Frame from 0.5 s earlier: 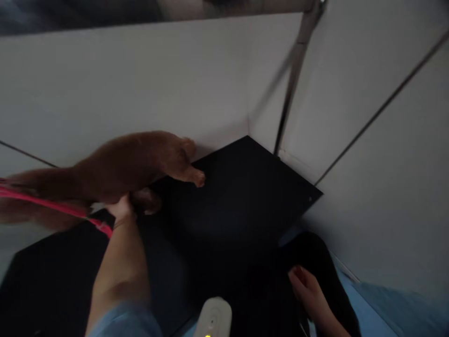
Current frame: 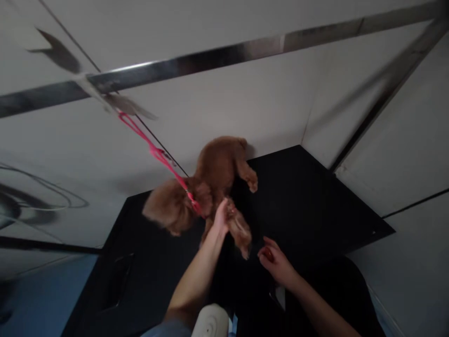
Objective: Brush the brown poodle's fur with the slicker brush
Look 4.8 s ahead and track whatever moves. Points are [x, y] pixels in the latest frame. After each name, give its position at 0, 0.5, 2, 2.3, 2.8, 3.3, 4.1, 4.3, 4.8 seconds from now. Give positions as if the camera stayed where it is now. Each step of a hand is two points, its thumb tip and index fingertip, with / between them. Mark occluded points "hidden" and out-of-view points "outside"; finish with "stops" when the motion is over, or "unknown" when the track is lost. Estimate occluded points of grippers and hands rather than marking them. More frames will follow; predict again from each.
slicker brush with orange handle: [267, 254] [292, 316] [322, 217] [328, 212] [283, 288] [284, 213] [277, 211] [287, 173] [270, 214]
brown poodle: [210, 185] [240, 237] [294, 212] [294, 210] [292, 199] [293, 190] [284, 193] [282, 193] [292, 184]
left hand: [228, 198]/[231, 207] [221, 255]/[220, 241] [316, 164]/[299, 171] [330, 160]/[303, 166] [308, 141]/[291, 152] [318, 138]/[297, 149] unknown
right hand: [261, 257]/[261, 259] [283, 317]/[273, 312] [305, 190]/[309, 203] [309, 187]/[311, 195] [290, 317]/[292, 321] [283, 226]/[275, 222] [278, 222]/[276, 223] [281, 204]/[277, 207] [259, 229]/[260, 226]

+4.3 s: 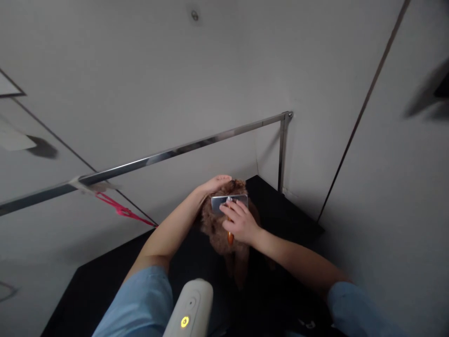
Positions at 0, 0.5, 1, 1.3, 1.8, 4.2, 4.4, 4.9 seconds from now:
slicker brush with orange handle: [229, 209] [226, 243] [245, 258] [240, 242] [245, 240] [238, 251] [236, 256] [234, 246]
brown poodle: [224, 225] [234, 216] [229, 211] [222, 214] [232, 217] hidden [224, 245] [222, 249]
left hand: [235, 179]/[232, 186] [247, 186]/[242, 191] [244, 211]/[242, 217] [232, 239]/[234, 242] [230, 218]/[226, 215] unknown
right hand: [226, 233]/[226, 235] [218, 258]/[219, 256] [239, 255]/[238, 258] [227, 220]/[231, 229] [233, 228]/[232, 229] [242, 257]/[244, 253] [240, 256]/[244, 254] [239, 240]/[242, 239]

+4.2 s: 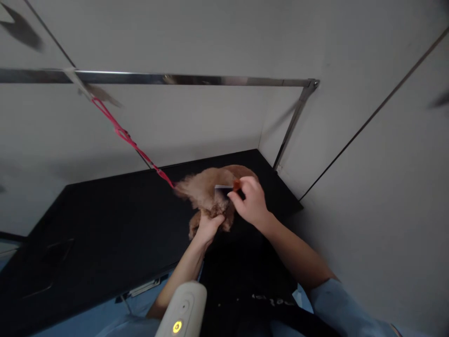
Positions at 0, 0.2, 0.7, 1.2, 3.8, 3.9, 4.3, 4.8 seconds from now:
slicker brush with orange handle: [227, 191] [225, 194] [224, 187] [219, 205] [220, 234] [207, 245] [208, 289] hidden
brown poodle: hidden [213, 190] [210, 192] [215, 192] [201, 186] [205, 190] [221, 205] [239, 191]
right hand: [230, 196]/[232, 194] [229, 195]/[233, 195] [231, 183]/[233, 184] [229, 190]/[233, 191] [232, 242]/[225, 247] [212, 265]/[217, 262] [212, 293]/[216, 293] unknown

